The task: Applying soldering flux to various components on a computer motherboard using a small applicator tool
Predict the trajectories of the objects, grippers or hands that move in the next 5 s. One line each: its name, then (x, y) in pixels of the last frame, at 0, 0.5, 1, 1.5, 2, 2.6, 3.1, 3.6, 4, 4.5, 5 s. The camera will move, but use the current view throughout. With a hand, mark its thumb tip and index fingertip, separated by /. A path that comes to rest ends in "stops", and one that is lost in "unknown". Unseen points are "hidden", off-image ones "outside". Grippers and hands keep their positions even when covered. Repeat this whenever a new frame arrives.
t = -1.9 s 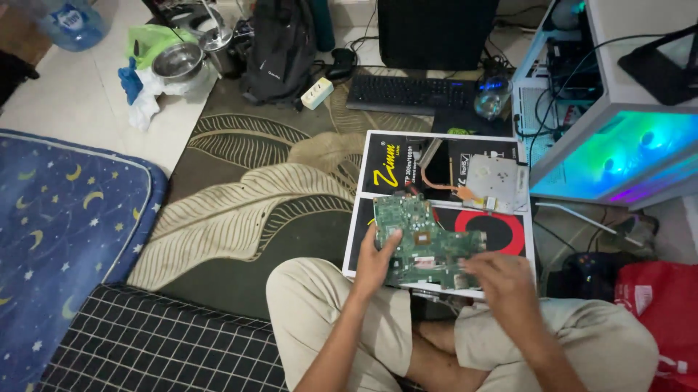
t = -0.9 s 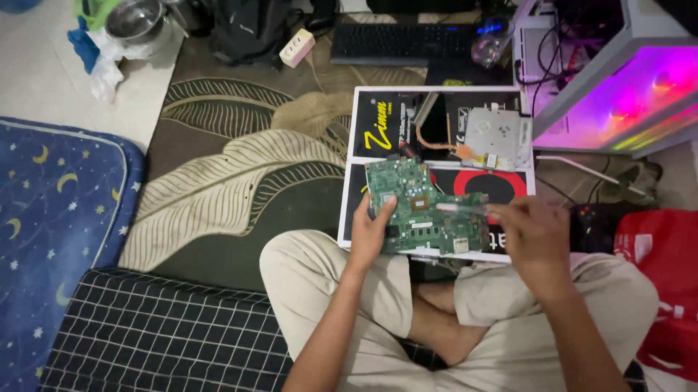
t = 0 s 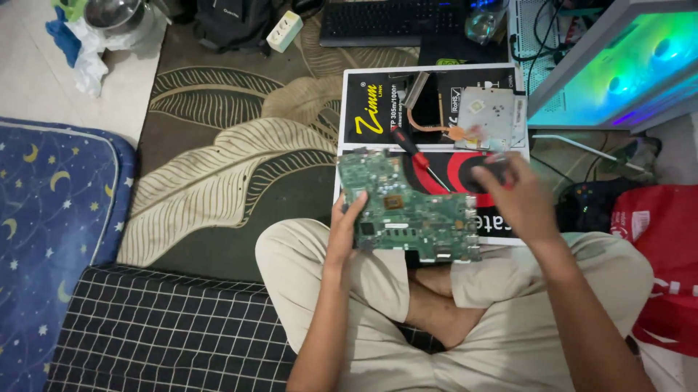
green laptop motherboard: (397, 208) (415, 207) (433, 172) (440, 163) stops
small clear pink applicator brush: (493, 161) (485, 156) (498, 153) (513, 147) (462, 176) (473, 174) (462, 176) (472, 146) (444, 153) (431, 145) (457, 148)
left hand: (370, 189)/(365, 183) (386, 193)/(374, 167) (407, 157)/(391, 134) (398, 146)/(377, 111) (421, 205)/(406, 147) (420, 201)/(390, 143) (422, 201)/(391, 146) (421, 199)/(391, 146) (421, 199)/(392, 146) (420, 198)/(390, 147) (419, 199)/(386, 148)
right hand: (476, 175)/(490, 169) (473, 168)/(478, 171) (490, 175)/(495, 171) (500, 166)/(521, 157) (494, 190)/(474, 169) (509, 192)/(486, 169) (495, 198)/(473, 179) (511, 160)/(483, 145) (481, 149)/(457, 152) (465, 142)/(446, 143) (502, 159)/(470, 143)

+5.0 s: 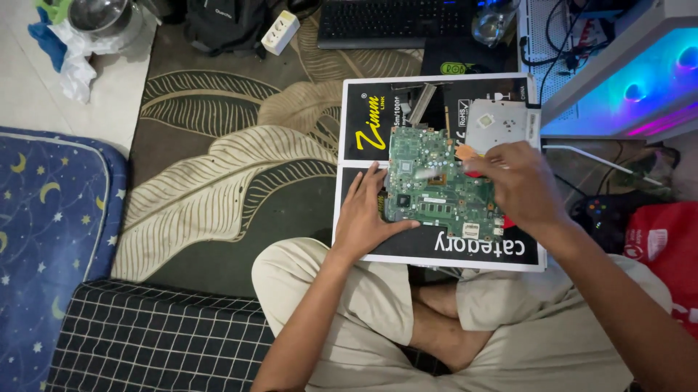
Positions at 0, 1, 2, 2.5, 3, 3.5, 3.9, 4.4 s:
small clear pink applicator brush: (456, 170) (460, 192) (470, 178) (450, 178) (428, 190) (423, 194) (427, 185) (428, 199)
right hand: (502, 182)/(469, 166) (492, 214)/(472, 190) (501, 194)/(480, 176) (479, 191)/(469, 181) (459, 190)/(437, 185) (456, 193)/(427, 187) (467, 190)/(436, 176) (459, 206)/(436, 193)

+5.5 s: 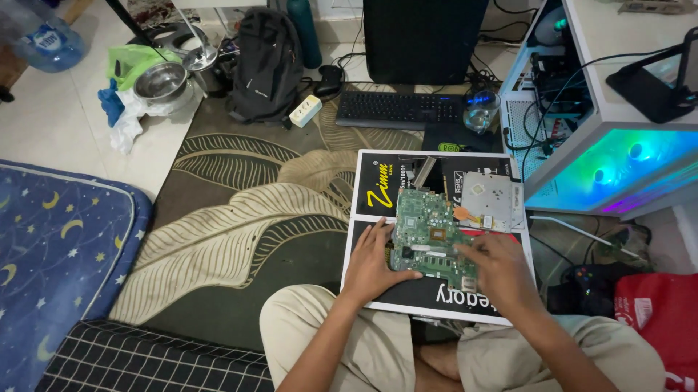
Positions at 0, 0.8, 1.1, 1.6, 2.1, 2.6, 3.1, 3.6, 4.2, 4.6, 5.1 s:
small clear pink applicator brush: (448, 249) (436, 245) (453, 244) (454, 246) (436, 261) (448, 245) (450, 241) (431, 259) (430, 255) (445, 247) (470, 255)
right hand: (481, 263)/(454, 249) (463, 262)/(444, 247) (483, 262)/(459, 249) (482, 256)/(459, 248) (471, 270)/(440, 258) (478, 258)/(456, 248) (481, 255)/(460, 242) (463, 267)/(437, 258) (461, 264)/(436, 256) (472, 258)/(456, 239) (511, 278)/(484, 256)

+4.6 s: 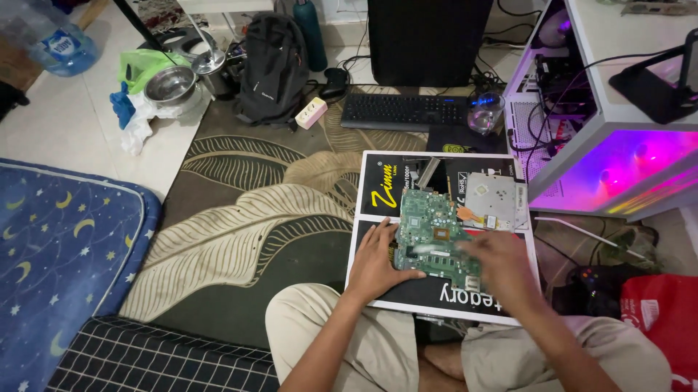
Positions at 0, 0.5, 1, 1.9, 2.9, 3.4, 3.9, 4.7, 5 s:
small clear pink applicator brush: (450, 247) (476, 256) (490, 253) (468, 246) (463, 248) (464, 247) (462, 249) (494, 247) (457, 245)
right hand: (478, 259)/(461, 240) (517, 280)/(490, 257) (527, 272)/(504, 254) (508, 268)/(483, 244) (497, 267)/(472, 245) (495, 267)/(469, 246) (495, 273)/(471, 250) (526, 268)/(505, 251) (486, 272)/(465, 247)

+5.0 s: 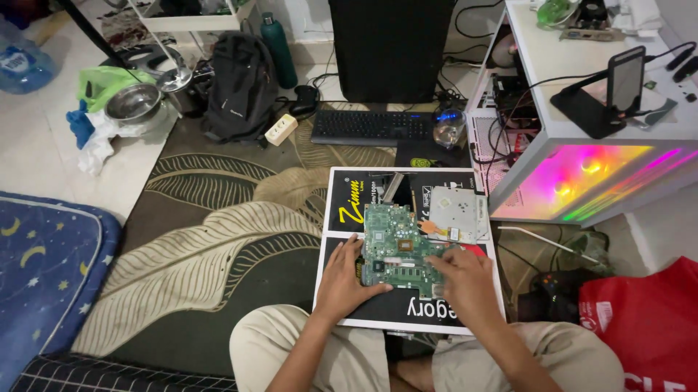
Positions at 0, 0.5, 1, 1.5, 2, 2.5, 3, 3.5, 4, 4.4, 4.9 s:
small clear pink applicator brush: (421, 260) (417, 263) (431, 268) (446, 270) (450, 273) (442, 272) (435, 269) (432, 262) (427, 238) (405, 260) (461, 255)
right hand: (449, 286)/(428, 262) (437, 292)/(425, 262) (462, 287)/(437, 266) (482, 289)/(459, 268) (484, 292)/(462, 272) (475, 290)/(452, 271) (471, 289)/(448, 267) (458, 277)/(443, 261) (457, 261)/(438, 240) (438, 268)/(411, 256) (495, 264)/(471, 257)

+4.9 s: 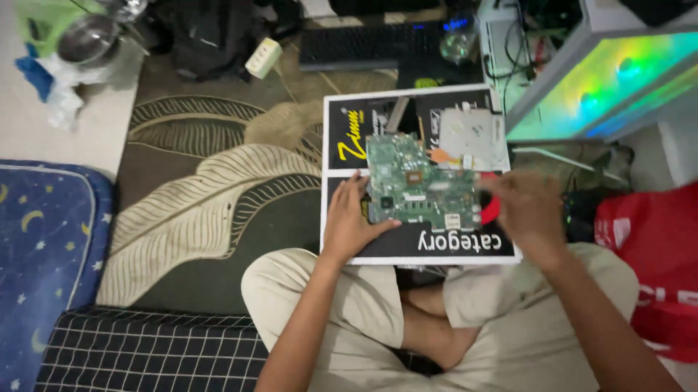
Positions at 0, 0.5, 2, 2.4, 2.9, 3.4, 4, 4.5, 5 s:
small clear pink applicator brush: (469, 185) (480, 199) (483, 213) (494, 210) (500, 219) (457, 225) (466, 201) (419, 193) (426, 177)
left hand: (398, 228)/(365, 184) (397, 219)/(362, 180) (398, 222)/(366, 183) (399, 221)/(365, 182) (398, 221)/(366, 183) (399, 223)/(366, 182) (397, 220)/(364, 181) (373, 197)/(360, 170) (372, 198)/(366, 176)
right hand: (506, 192)/(480, 186) (518, 214)/(489, 194) (516, 223)/(493, 211) (526, 231)/(506, 216) (531, 229)/(509, 216) (487, 228)/(465, 220) (503, 216)/(478, 197) (449, 194)/(427, 191) (462, 171)/(441, 171)

